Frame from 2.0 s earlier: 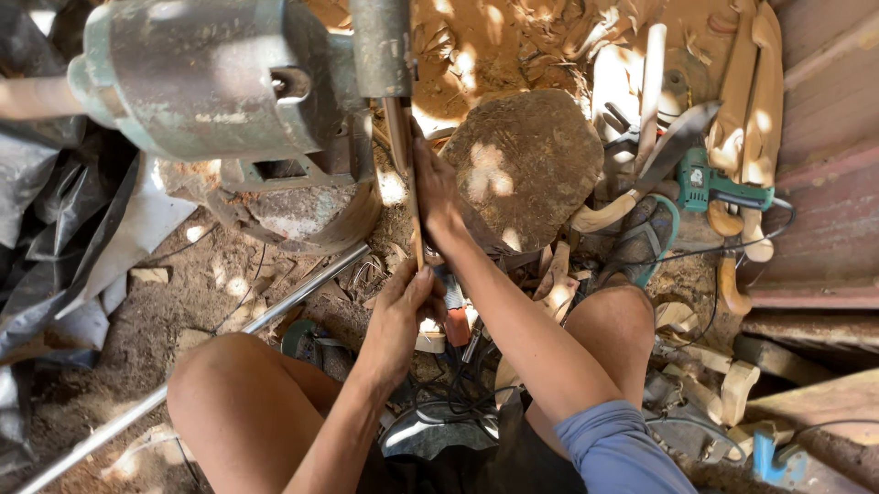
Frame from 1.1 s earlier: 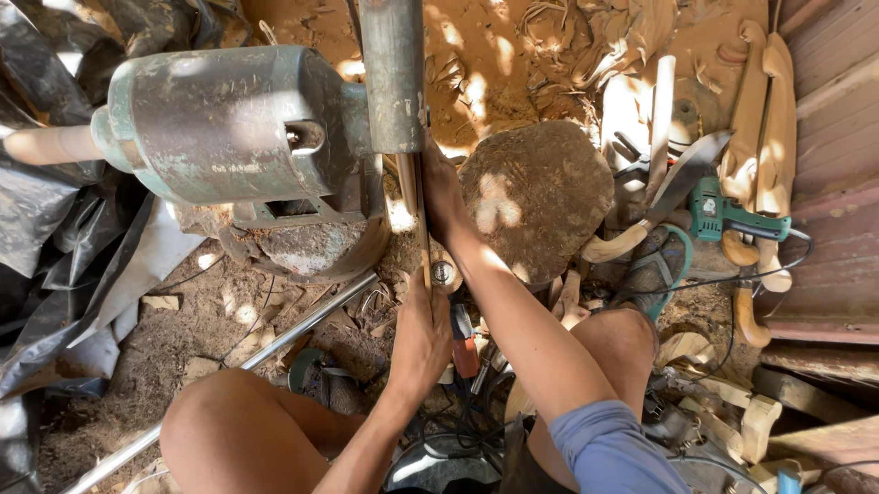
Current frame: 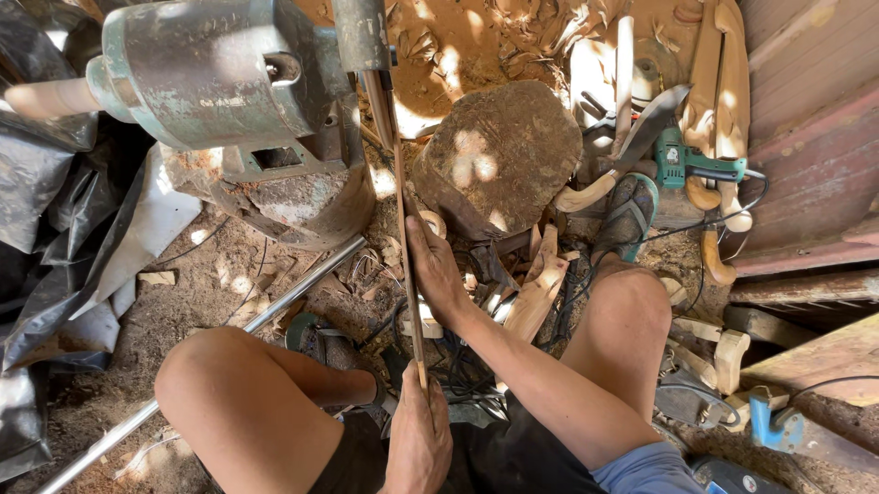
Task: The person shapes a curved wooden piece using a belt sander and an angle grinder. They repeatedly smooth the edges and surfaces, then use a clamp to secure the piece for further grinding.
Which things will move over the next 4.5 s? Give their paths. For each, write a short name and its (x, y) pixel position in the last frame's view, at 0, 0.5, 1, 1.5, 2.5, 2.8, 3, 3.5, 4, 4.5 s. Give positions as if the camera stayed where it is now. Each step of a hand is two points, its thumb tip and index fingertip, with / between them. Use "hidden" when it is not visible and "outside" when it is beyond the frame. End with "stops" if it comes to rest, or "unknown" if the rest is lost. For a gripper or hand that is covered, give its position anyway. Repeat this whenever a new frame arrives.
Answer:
large curved wooden piece: (408, 261) (451, 265) (466, 248) (529, 215) (501, 197) (510, 193) (497, 201) (472, 254) (439, 263) (434, 266)
left hand: (435, 394)/(419, 362) (455, 435)/(414, 386) (451, 432)/(409, 380) (312, 158)/(286, 198) (273, 147)/(251, 184) (276, 138)/(265, 180) (258, 143)/(249, 170) (465, 292)/(452, 258) (428, 267)/(420, 256) (407, 243)/(453, 282)
right hand: (415, 228)/(408, 203) (482, 235)/(439, 232) (492, 243)/(477, 224) (562, 212)/(547, 203) (525, 227)/(501, 211) (534, 225)/(512, 208) (518, 221)/(509, 231) (500, 244)/(485, 232) (550, 290)/(554, 292) (534, 311)/(543, 298)

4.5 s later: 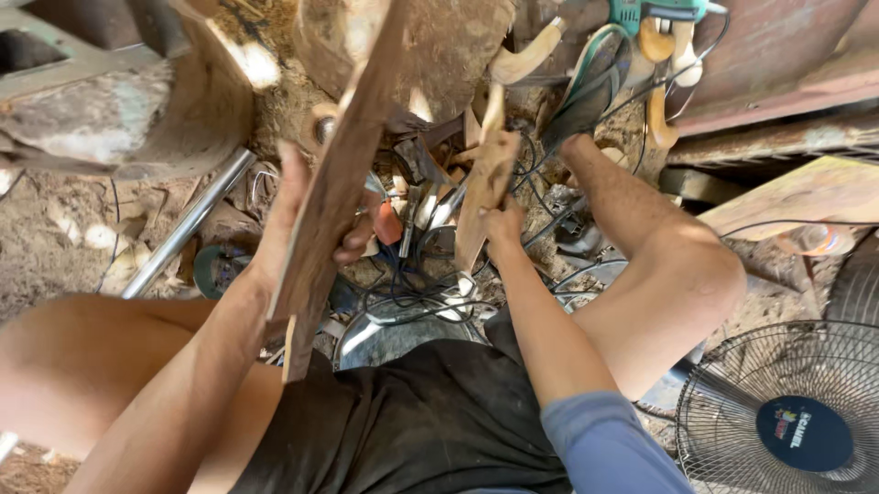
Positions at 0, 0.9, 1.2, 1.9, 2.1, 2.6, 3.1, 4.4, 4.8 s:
large curved wooden piece: (336, 178) (328, 141) (343, 144) (339, 143) (341, 131) (392, 114) (390, 118) outside (329, 142)
second curved wooden piece: (485, 189) (365, 205) (365, 191) (359, 185) (362, 173) (433, 249) (439, 256) hidden hidden
machete with wooden handle: (552, 30) (552, 30) (552, 30) (552, 30) (552, 30) (552, 30) (552, 30) outside (576, 69)
left hand: (284, 152)/(370, 195) (342, 156)/(387, 163) (347, 125)/(356, 110) (344, 128)/(333, 96) (353, 130)/(343, 97) (403, 142)/(404, 122) (388, 105)/(399, 110) outside (338, 259)/(321, 241)
right hand: (482, 208)/(490, 191) (385, 145)/(423, 24) (381, 256)/(385, 192) (380, 255)/(385, 209) (376, 260)/(396, 206) (393, 289)/(454, 222) (437, 296)/(457, 228) (534, 1)/outside (520, 140)/(518, 141)

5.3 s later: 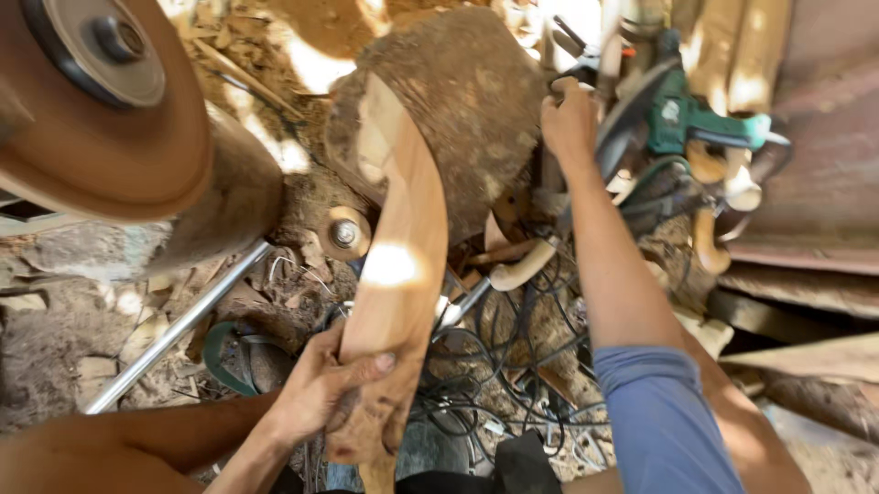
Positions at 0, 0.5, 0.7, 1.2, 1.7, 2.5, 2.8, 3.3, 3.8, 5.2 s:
large curved wooden piece: (398, 274) (380, 249) (394, 252) (421, 266) (477, 350) (468, 356) (389, 319) (387, 329) (392, 327) (406, 345)
second curved wooden piece: hidden hidden hidden hidden hidden hidden hidden (411, 431) (391, 439) hidden
black spring clamp with orange tips: (582, 58) (572, 38) (578, 40) outside (598, 120) (574, 92) (597, 192) (553, 283) (495, 329) (502, 274)
left hand: (383, 365)/(386, 334) (368, 334)/(374, 305) (380, 339)/(374, 308) (397, 362)/(388, 322) (429, 454)/(442, 386) (430, 453)/(436, 383) (390, 370)/(402, 324) (389, 369)/(396, 320) (382, 387)/(380, 328) (396, 415)/(405, 354)
right hand: (551, 96)/(554, 81) (546, 63)/(554, 62) (564, 54)/(560, 49) (595, 60)/outside (595, 228)/(647, 99) (558, 154)/(621, 60) (646, 288)/(637, 205) (623, 331)/(547, 279) (510, 344)/(482, 301) (493, 319)/(497, 256)

